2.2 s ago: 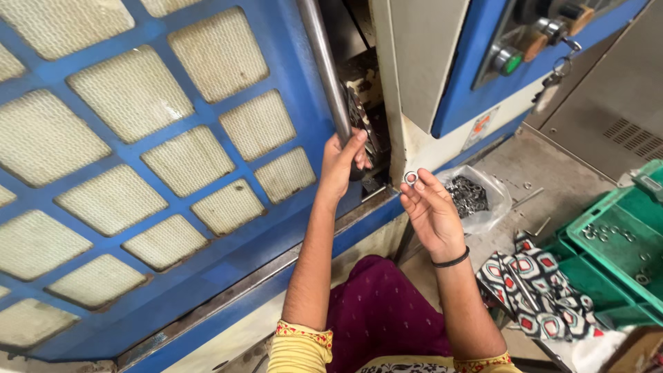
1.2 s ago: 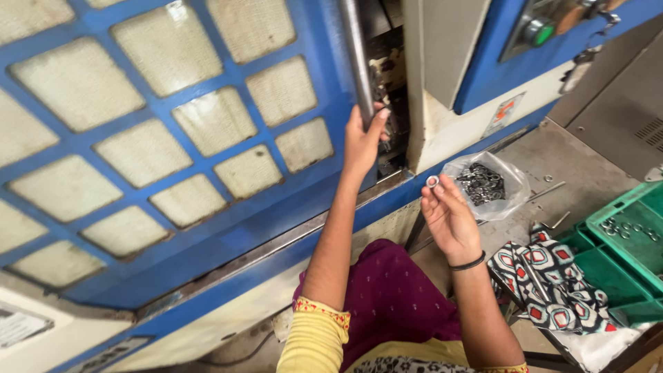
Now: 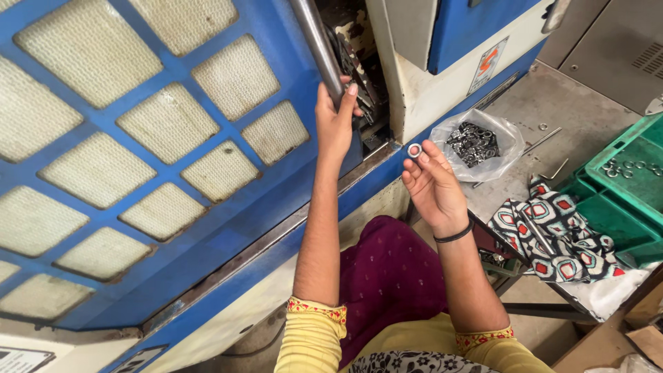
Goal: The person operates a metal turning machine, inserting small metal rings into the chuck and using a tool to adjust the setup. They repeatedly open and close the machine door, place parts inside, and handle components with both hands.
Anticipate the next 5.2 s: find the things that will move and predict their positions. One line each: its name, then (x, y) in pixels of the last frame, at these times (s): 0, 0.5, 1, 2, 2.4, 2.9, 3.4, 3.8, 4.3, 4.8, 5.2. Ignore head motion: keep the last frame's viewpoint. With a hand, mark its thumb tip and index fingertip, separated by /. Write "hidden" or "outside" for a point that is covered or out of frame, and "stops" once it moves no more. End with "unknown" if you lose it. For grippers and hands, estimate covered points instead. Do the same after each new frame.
blue sliding machine door: (171, 140) (173, 138) (174, 141) (175, 140) (173, 141) (177, 137) (137, 118) (157, 178) (54, 255) (18, 302) (15, 305)
small metal ring: (414, 150) (416, 150) (416, 150) (415, 151) (418, 148) (429, 144) (414, 136) (392, 156) (330, 168) (221, 202) (172, 185)
left hand: (354, 86)/(349, 80) (353, 87)/(348, 82) (352, 87)/(347, 81) (353, 88)/(348, 82) (353, 86)/(347, 82) (356, 78)/(352, 87) (354, 78)/(346, 98) (334, 82)/(337, 104) (176, 189)/(184, 208) (20, 286)/(40, 300) outside/(8, 310)

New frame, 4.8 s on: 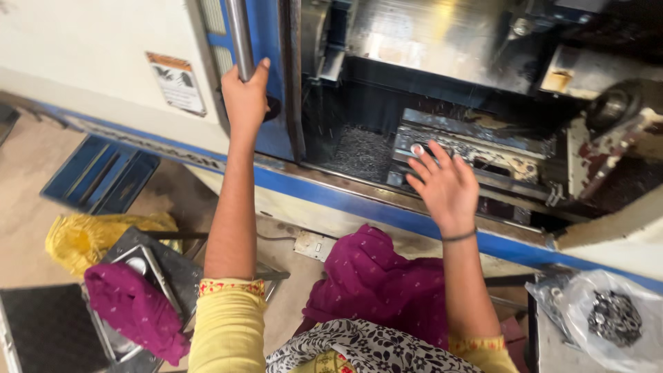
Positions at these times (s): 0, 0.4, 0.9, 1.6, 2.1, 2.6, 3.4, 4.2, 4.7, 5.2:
blue sliding machine door: (254, 67) (248, 66) (253, 54) stops
small metal ring: (417, 149) (383, 94) (370, 46) (372, 55) (373, 47) (377, 42) (371, 39) (377, 40) (378, 40) (396, 52)
small metal ring: hidden hidden (365, 41) (369, 44) (390, 35) (400, 25) (394, 20) (399, 21) (398, 20) (416, 35)
left hand: (266, 59)/(262, 80) (242, 44)/(241, 65) (245, 39)/(239, 64) (245, 38)/(238, 63) (245, 39)/(236, 65) stops
right hand: (461, 158)/(431, 144) (406, 79)/(383, 83) (373, 51)/(371, 48) (369, 68)/(367, 46) (382, 67)/(389, 36) (374, 53)/(400, 25) (368, 50)/(395, 20) (369, 49)/(397, 21) (370, 51)/(397, 22) (387, 61)/(415, 34)

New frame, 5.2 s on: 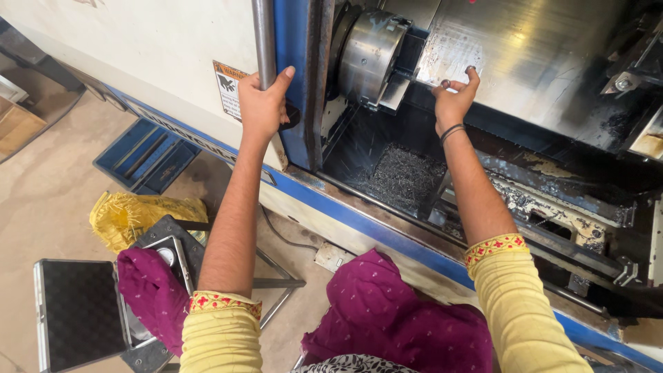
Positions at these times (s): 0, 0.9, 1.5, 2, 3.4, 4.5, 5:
blue sliding machine door: (294, 78) (297, 57) stops
small metal ring: (445, 84) (424, 67) (433, 68) (428, 73) stops
small metal ring: (470, 69) (449, 50) (459, 53) (456, 50) stops
right hand: (434, 92)/(468, 69) (410, 79)/(448, 49) (420, 81)/(459, 53) (415, 79)/(456, 50) stops

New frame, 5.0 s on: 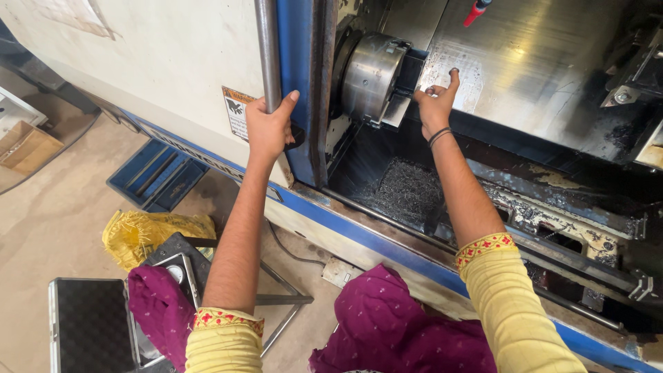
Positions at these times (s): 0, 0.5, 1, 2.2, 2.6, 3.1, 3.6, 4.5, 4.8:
right hand: (418, 96)/(454, 69) (425, 100)/(460, 78) (416, 99)/(456, 73) (419, 97)/(452, 69) (421, 98)/(459, 73) (418, 96)/(457, 67) (427, 91)/(451, 79) (424, 85)/(450, 66) (431, 91)/(456, 75)

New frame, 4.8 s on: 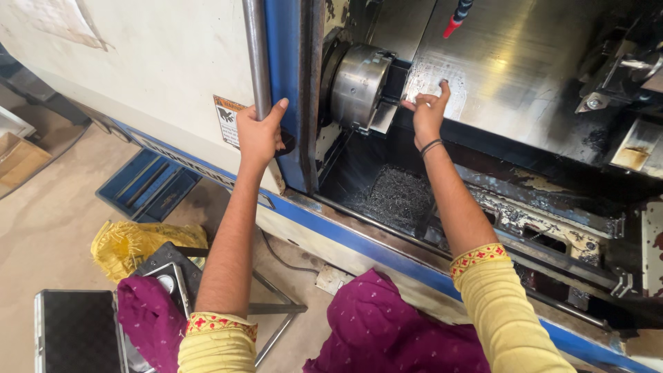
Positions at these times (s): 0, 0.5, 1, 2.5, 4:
small metal ring: (417, 99) (409, 105) (408, 112) (403, 105) (406, 103)
small metal ring: (443, 83) (436, 95) (435, 94) (426, 82) (433, 83)
right hand: (419, 98)/(443, 82) (415, 108)/(433, 94) (413, 113)/(435, 92) (409, 109)/(427, 82) (411, 103)/(434, 82)

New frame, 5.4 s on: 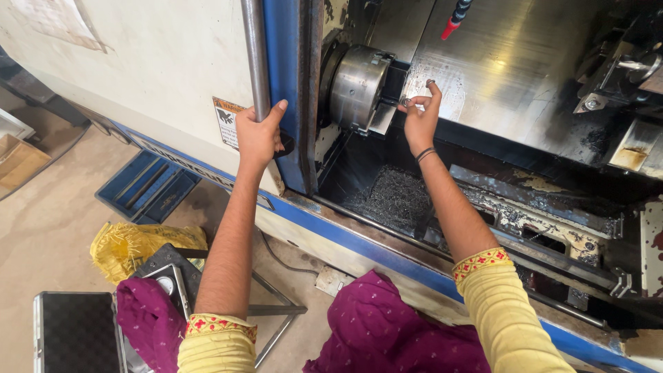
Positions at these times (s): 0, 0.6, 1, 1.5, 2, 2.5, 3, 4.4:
right hand: (411, 104)/(430, 81) (416, 106)/(434, 90) (411, 107)/(431, 91) (403, 106)/(424, 90) stops

